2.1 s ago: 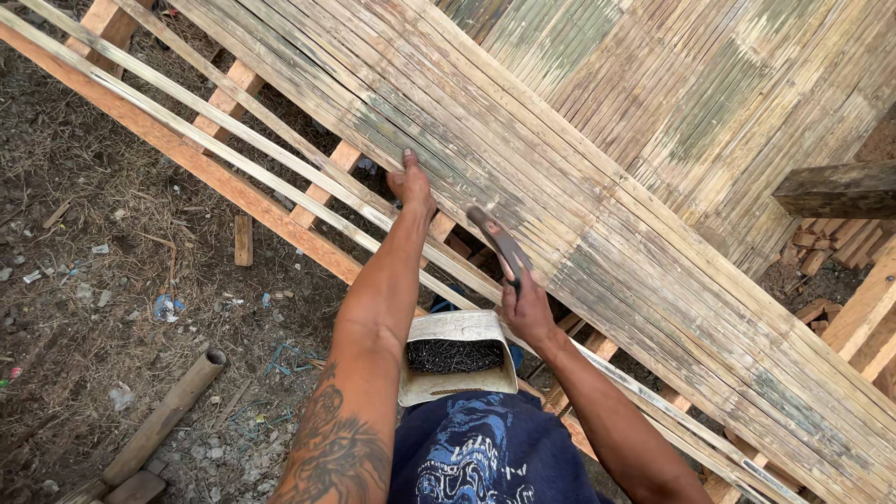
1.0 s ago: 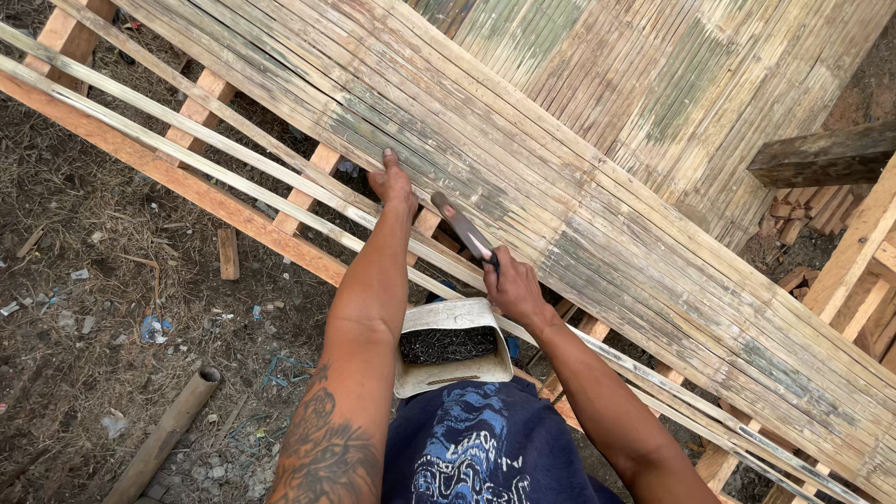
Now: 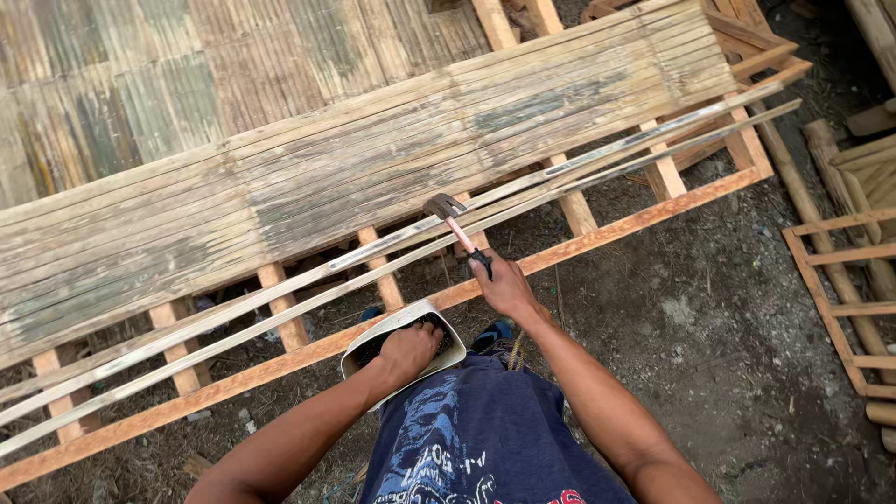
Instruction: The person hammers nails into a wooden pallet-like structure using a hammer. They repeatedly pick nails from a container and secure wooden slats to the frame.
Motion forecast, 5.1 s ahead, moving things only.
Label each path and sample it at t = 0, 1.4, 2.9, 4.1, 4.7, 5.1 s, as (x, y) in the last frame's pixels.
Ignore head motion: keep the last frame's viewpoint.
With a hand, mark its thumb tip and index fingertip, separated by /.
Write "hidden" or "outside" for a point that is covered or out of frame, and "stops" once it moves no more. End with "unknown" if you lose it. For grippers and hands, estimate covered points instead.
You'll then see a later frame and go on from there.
claw hammer: (459, 232) (657, 194) (657, 107) (709, 99) (713, 105) (776, 140)
long tan bamboo slat: (367, 260) (526, 188) (549, 192) (538, 178) (615, 146) (614, 143)
long pale bamboo slat: (371, 251) (489, 202) (461, 259) stops
left hand: (428, 342)/(434, 333) (578, 165)/(575, 160) (630, 171)/(627, 165) (623, 157)/(621, 150) (708, 125)/(705, 122) (718, 124)/(714, 121)
right hand: (475, 264)/(480, 266) (654, 222)/(661, 225) (669, 136)/(675, 128) (697, 130)/(705, 137) (707, 131)/(718, 130) (781, 161)/(773, 159)

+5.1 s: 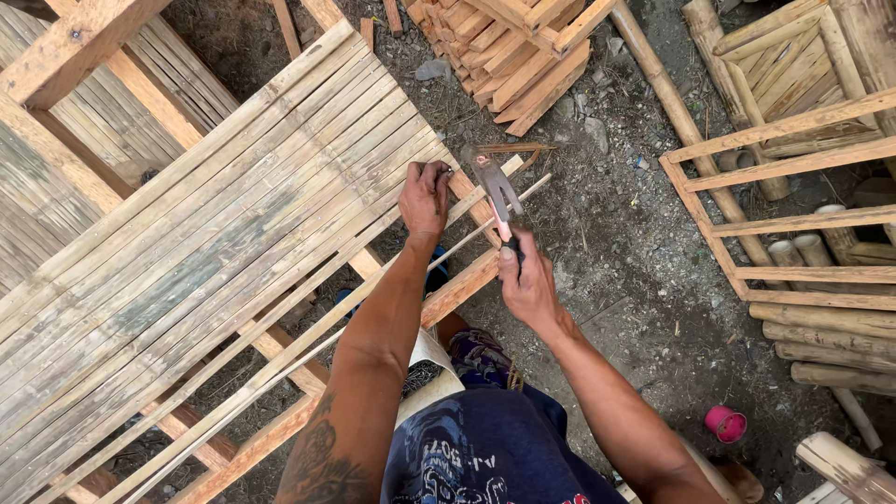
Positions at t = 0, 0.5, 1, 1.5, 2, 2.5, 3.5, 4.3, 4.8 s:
claw hammer: (500, 207) (485, 197) (482, 164) (489, 164) (462, 207) (436, 226) (437, 222) (410, 252) (405, 239)
long tan bamboo slat: (273, 315) (271, 318) (259, 332) (250, 358) (214, 407) (214, 407) (214, 407) (246, 354) (247, 352)
left hand: (448, 172)/(443, 168) (448, 165)/(444, 161) (434, 187)/(433, 159) (396, 232)/(405, 212) (408, 279)/(414, 270) (419, 371)/(420, 369) (404, 390)/(410, 378) (368, 244)/(361, 238) (356, 265)/(345, 250)
right hand: (504, 246)/(506, 230) (491, 229)/(494, 218) (498, 220)/(499, 219) (496, 225)/(495, 223) (480, 233)/(488, 224) (457, 251)/(469, 246) (452, 248)/(466, 247) (438, 285)/(453, 281) (429, 263)/(442, 264)

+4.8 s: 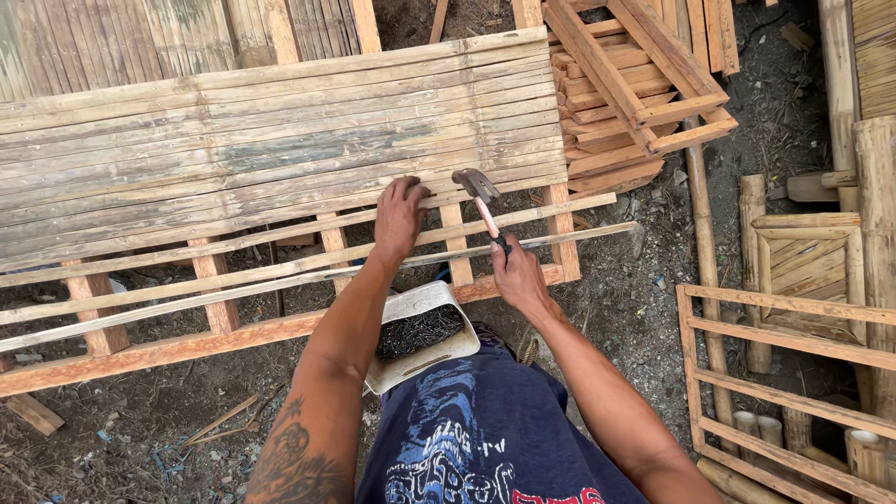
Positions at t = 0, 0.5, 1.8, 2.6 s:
claw hammer: (484, 213) (501, 236) (449, 220) (421, 215)
long tan bamboo slat: (280, 234) (280, 230) (229, 237) (229, 237)
left hand: (425, 213)/(426, 195) (413, 212)/(418, 204) (418, 331)/(424, 326) (373, 340)/(373, 328)
right hand: (493, 242)/(499, 250) (496, 251)/(496, 251) (466, 246)/(476, 249) (430, 246)/(443, 248)

